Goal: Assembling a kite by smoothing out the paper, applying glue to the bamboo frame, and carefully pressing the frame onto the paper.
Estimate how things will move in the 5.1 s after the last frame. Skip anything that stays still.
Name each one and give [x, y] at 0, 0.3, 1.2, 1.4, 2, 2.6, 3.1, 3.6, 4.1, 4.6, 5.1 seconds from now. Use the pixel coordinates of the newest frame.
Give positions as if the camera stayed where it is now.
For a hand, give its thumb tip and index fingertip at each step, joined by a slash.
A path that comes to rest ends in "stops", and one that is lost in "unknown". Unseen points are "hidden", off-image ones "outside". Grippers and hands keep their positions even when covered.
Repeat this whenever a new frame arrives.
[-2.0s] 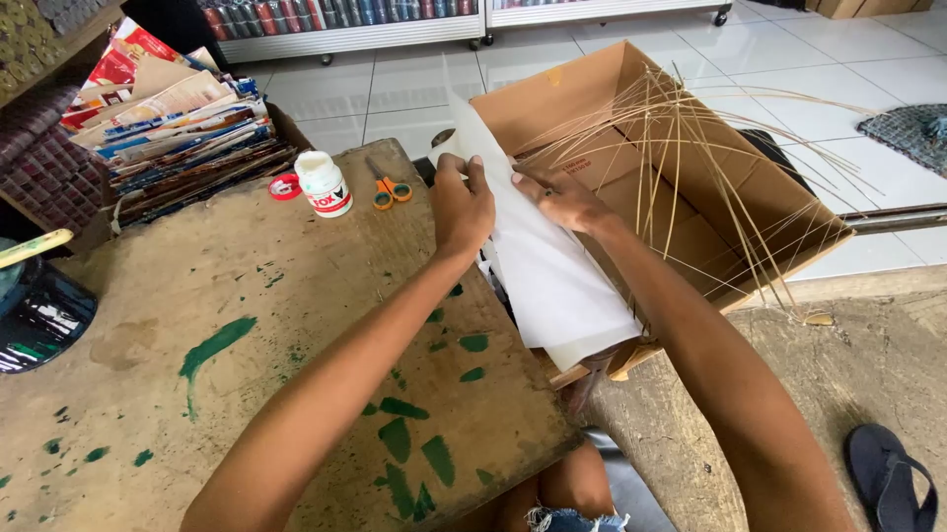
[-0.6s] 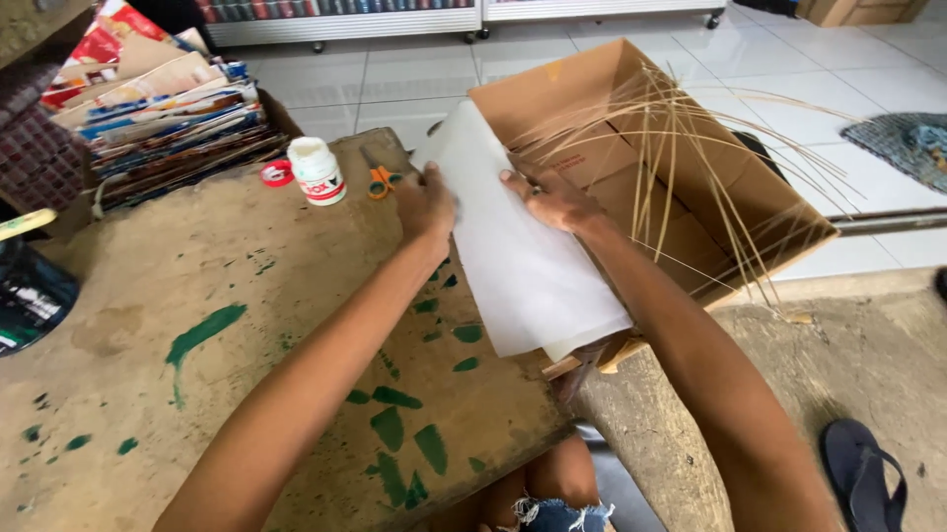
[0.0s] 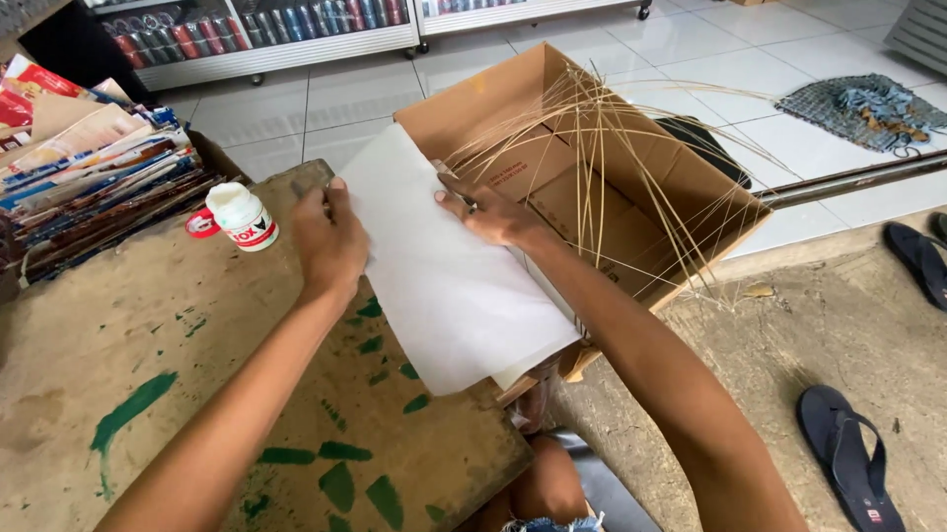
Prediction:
translucent white kite paper sheet: [444, 266] [432, 267] [385, 287] [375, 294] [350, 327] [352, 337] [331, 365] [268, 438] [205, 492] [222, 489] [214, 488]
left hand: [335, 186]/[355, 217] [318, 183]/[340, 208] [189, 219]/[208, 252] [172, 250]/[200, 257] [125, 297]/[151, 294] [116, 319]/[140, 314] [95, 337]/[116, 327] [22, 396]/[36, 376] outside outside/[9, 473] [7, 438]/outside
right hand: [438, 201]/[441, 185] [439, 195]/[440, 180] [428, 193]/[438, 179] [422, 189]/[436, 178] [390, 203]/[408, 179] [275, 294]/[283, 240] [180, 365]/[180, 292] [96, 421]/[94, 345] [2, 503]/[1, 430] outside/[20, 482] outside/[4, 487]

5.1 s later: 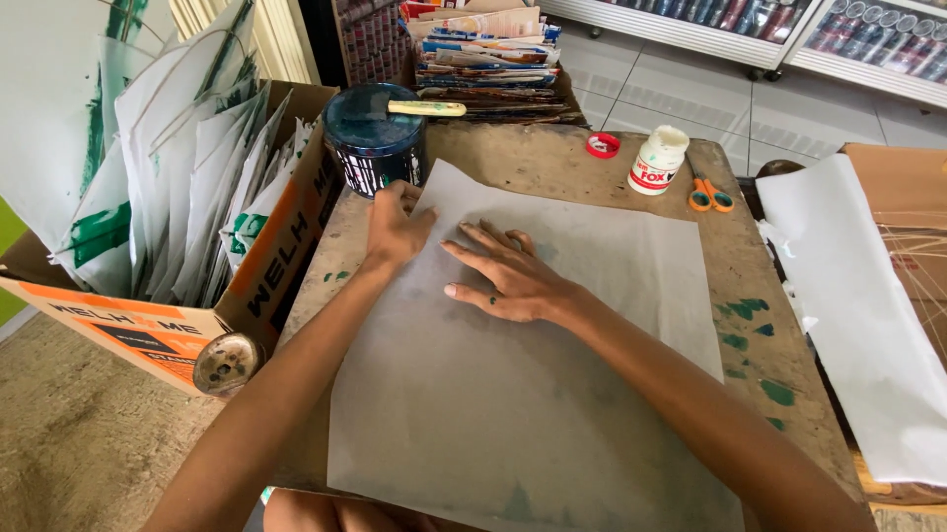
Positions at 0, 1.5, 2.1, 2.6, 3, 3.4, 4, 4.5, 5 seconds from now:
left hand: [433, 211]/[427, 198] [408, 224]/[408, 196] [403, 222]/[404, 197] [403, 221]/[401, 196] [410, 225]/[401, 200] [409, 221]/[399, 201] [409, 226]/[395, 207] [397, 244]/[385, 223] [376, 291]/[364, 267]
right hand: [447, 291]/[443, 244] [562, 276]/[573, 234] [558, 276]/[568, 235] [555, 276]/[565, 234] [548, 278]/[563, 235] [501, 272]/[505, 225] [424, 256]/[437, 219] [416, 235]/[414, 209] [418, 237]/[414, 208]

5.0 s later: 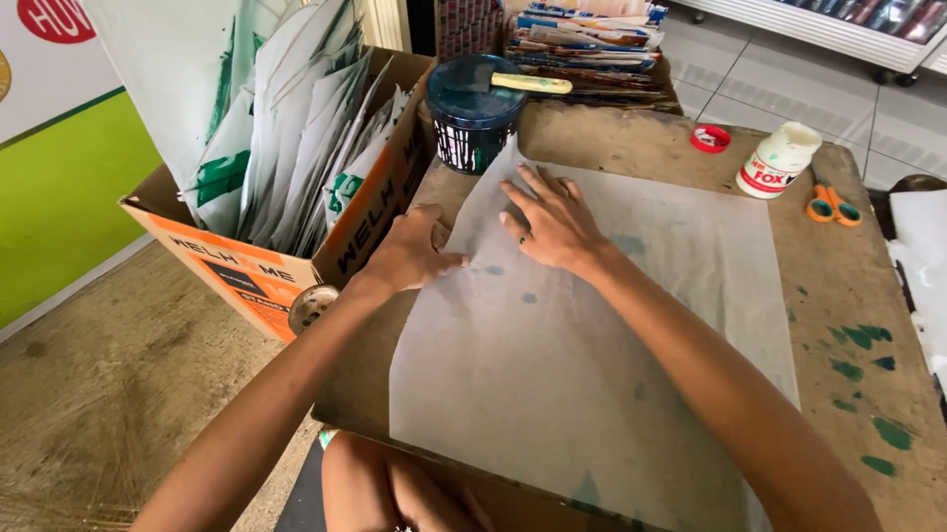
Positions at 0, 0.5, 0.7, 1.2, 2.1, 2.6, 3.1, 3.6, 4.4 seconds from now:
left hand: [461, 264]/[450, 239] [458, 278]/[449, 248] [445, 290]/[438, 258] [437, 324]/[423, 274] [548, 349]/[538, 287] [580, 351]/[558, 274] [604, 286]/[593, 231] [588, 254]/[589, 212] [595, 244]/[592, 201]
right hand: [506, 215]/[504, 185] [477, 240]/[474, 212] [480, 241]/[474, 210] [474, 261]/[472, 230] [558, 247]/[560, 217] [584, 262]/[589, 227] [613, 257]/[618, 230] [612, 260]/[616, 231] [670, 225]/[691, 194]

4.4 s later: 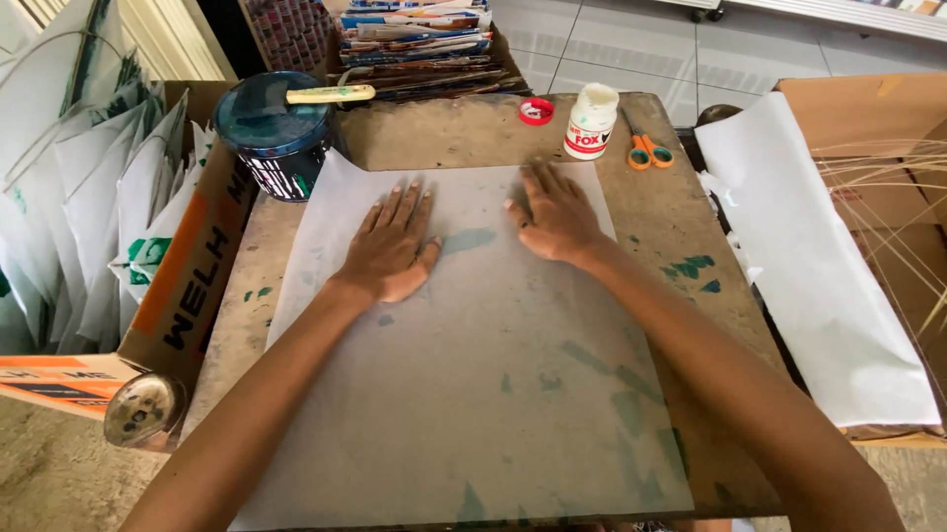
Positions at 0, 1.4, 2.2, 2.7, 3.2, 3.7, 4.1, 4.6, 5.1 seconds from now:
left hand: [437, 244]/[429, 199] [472, 263]/[469, 215] [482, 286]/[479, 239] [428, 287]/[416, 234] [422, 288]/[411, 235] [456, 336]/[452, 275] [453, 338]/[449, 276] [471, 367]/[460, 302] [426, 363]/[402, 301]
right hand: [509, 205]/[524, 169] [465, 251]/[472, 196] [491, 276]/[493, 213] [489, 277]/[501, 219] [525, 260]/[547, 202] [475, 325]/[474, 265] [537, 318]/[542, 260] [481, 354]/[479, 290] [545, 348]/[552, 291]

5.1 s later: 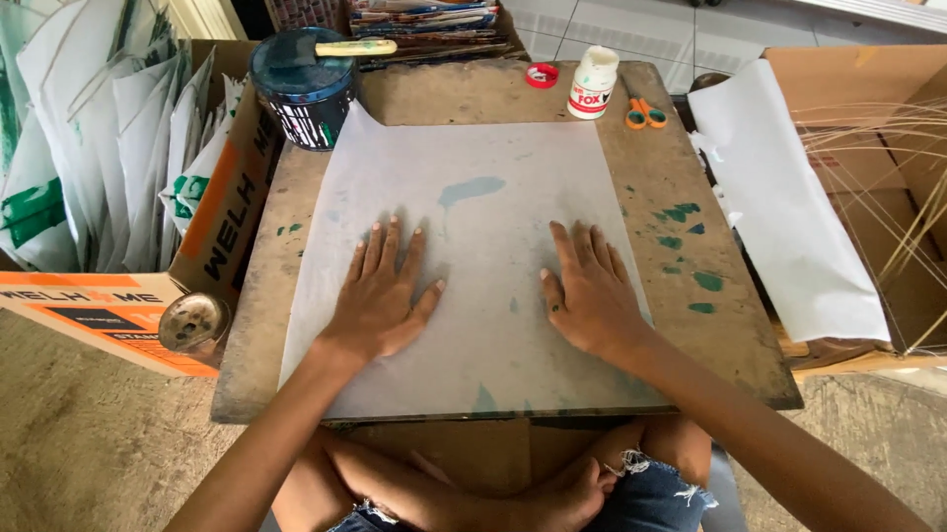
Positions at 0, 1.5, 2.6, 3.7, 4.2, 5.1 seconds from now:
left hand: [442, 285]/[420, 235] [442, 333]/[428, 268] [449, 325]/[418, 269] [461, 339]/[424, 266] [413, 334]/[365, 259] [435, 298]/[402, 245]
right hand: [547, 274]/[554, 227] [537, 318]/[547, 266] [491, 313]/[519, 257] [478, 345]/[499, 286] [531, 343]/[555, 285] [519, 283]/[550, 239]

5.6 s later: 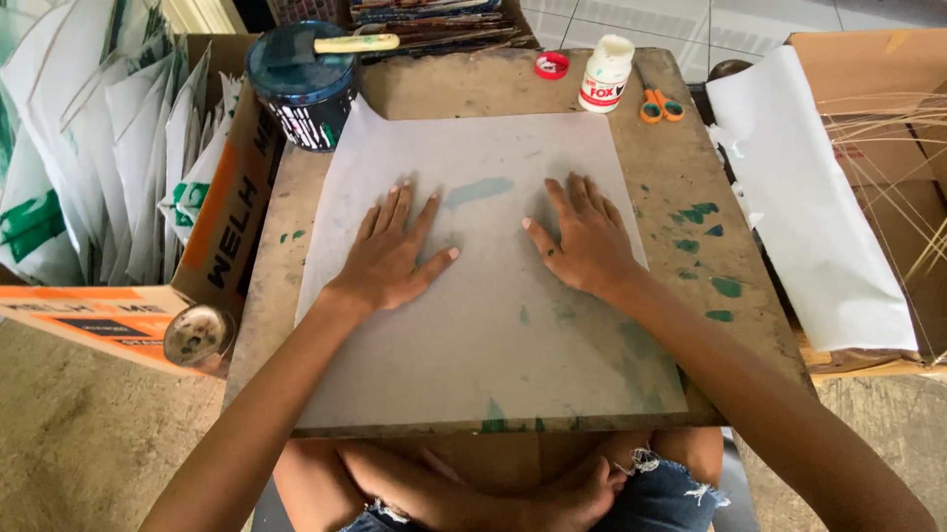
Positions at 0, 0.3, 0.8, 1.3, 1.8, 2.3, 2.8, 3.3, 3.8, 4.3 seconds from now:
left hand: [459, 251]/[436, 200] [474, 230]/[452, 179] [473, 234]/[448, 186] [479, 211]/[454, 167] [478, 202]/[451, 158] [474, 200]/[446, 157] [444, 192]/[412, 151] [430, 187]/[401, 145] [435, 194]/[405, 148] [474, 209]/[457, 163]
right hand: [526, 222]/[549, 185] [509, 194]/[522, 155] [512, 170]/[530, 135] [509, 178]/[527, 148] [503, 173]/[518, 139] [512, 176]/[530, 143] [506, 177]/[517, 137] [498, 174]/[513, 137] [511, 164]/[532, 131] [489, 199]/[497, 162]

